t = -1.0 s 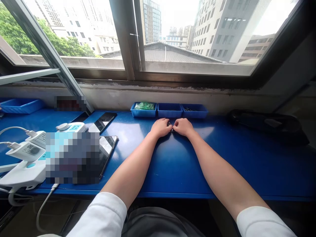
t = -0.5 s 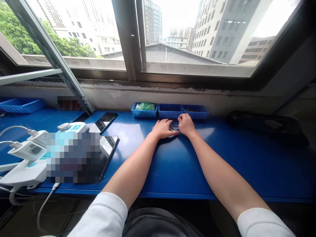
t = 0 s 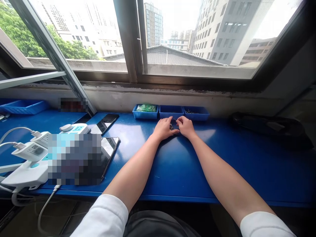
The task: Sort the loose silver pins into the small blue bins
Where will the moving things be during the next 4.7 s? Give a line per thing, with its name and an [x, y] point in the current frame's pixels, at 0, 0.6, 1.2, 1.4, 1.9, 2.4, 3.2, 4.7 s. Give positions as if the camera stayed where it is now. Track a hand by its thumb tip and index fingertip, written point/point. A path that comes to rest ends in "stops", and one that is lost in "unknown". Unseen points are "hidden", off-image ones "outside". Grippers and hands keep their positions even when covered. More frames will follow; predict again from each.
silver pin: hidden [175, 121] [187, 112] hidden hidden hidden hidden hidden
left hand: [178, 130]/[174, 118] [170, 121]/[173, 123] [164, 120]/[166, 116] [165, 121]/[167, 117] [165, 122]/[167, 119] [164, 123]/[167, 120] [177, 130]/[174, 123] [171, 122]/[173, 121]
right hand: [177, 121]/[177, 122] [176, 119]/[177, 121] [187, 118]/[187, 113] [187, 119]/[189, 112] [183, 120]/[182, 115] [176, 126]/[176, 129] [178, 127]/[178, 128] [175, 123]/[175, 121]

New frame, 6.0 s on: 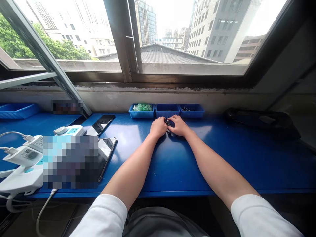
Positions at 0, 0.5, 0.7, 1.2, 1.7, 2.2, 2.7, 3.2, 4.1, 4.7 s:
silver pin: hidden hidden hidden [169, 119] [169, 119] [176, 113] hidden hidden hidden hidden
left hand: [163, 122]/[166, 119] [165, 123]/[168, 120] [166, 122]/[169, 119] [168, 120]/[170, 123] [168, 120]/[168, 120] [166, 120]/[167, 117] [166, 120]/[167, 118] [163, 120]/[166, 118] [169, 122]/[171, 120] [172, 126]/[171, 122]
right hand: [168, 127]/[167, 120] [168, 126]/[167, 123] [168, 124]/[168, 121] [169, 123]/[167, 116] [171, 121]/[170, 121] [178, 114]/[178, 114] [188, 111]/[191, 106] [169, 127]/[168, 119] [169, 125]/[168, 124] [172, 123]/[169, 123]

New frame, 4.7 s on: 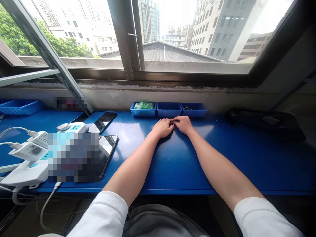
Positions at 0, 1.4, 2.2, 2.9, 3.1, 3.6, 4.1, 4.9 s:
left hand: [174, 125]/[172, 121] [170, 118]/[172, 119] [168, 119]/[166, 114] [170, 123]/[170, 122] [170, 123]/[171, 122] [170, 121]/[172, 118] [170, 118]/[171, 117] [168, 117]/[170, 119]
right hand: [173, 121]/[171, 121] [173, 118]/[173, 119] [173, 119]/[175, 109] [172, 123]/[172, 121] [172, 123]/[171, 122] [172, 120]/[170, 120] [175, 115]/[175, 122] [173, 118]/[172, 117]

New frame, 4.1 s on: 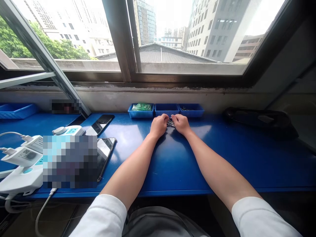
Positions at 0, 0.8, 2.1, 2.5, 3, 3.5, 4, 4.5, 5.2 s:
right hand: [172, 116]/[173, 123] [171, 119]/[170, 118] [173, 120]/[178, 110] [175, 118]/[182, 109] [176, 115]/[182, 105] [177, 113]/[184, 109] [172, 124]/[172, 122] [171, 123]/[170, 123] [171, 119]/[169, 120]

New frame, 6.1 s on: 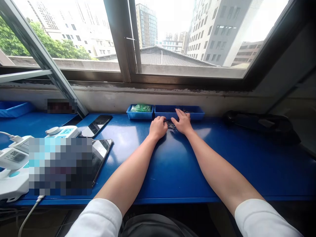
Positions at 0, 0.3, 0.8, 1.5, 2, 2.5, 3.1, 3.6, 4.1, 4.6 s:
right hand: [172, 119]/[175, 110] [173, 119]/[175, 111] [171, 126]/[171, 126] [171, 125]/[171, 126] [170, 122]/[170, 119] [170, 120]/[171, 121] [172, 121]/[173, 120] [180, 123]/[182, 110] [174, 125]/[173, 125] [172, 127]/[172, 128]

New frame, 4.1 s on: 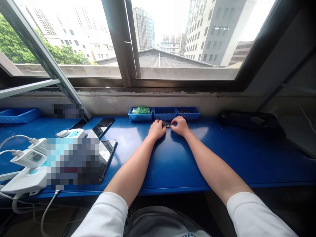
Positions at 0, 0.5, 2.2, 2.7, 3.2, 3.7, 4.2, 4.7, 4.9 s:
silver pin: hidden hidden hidden hidden hidden [169, 121] [179, 111] hidden hidden
right hand: [172, 125]/[171, 125] [170, 127]/[170, 128] [170, 121]/[170, 124] [170, 121]/[170, 125] [170, 121]/[170, 126] [169, 121]/[170, 124] [179, 116]/[180, 112] [175, 121]/[173, 119] [169, 126]/[168, 126]

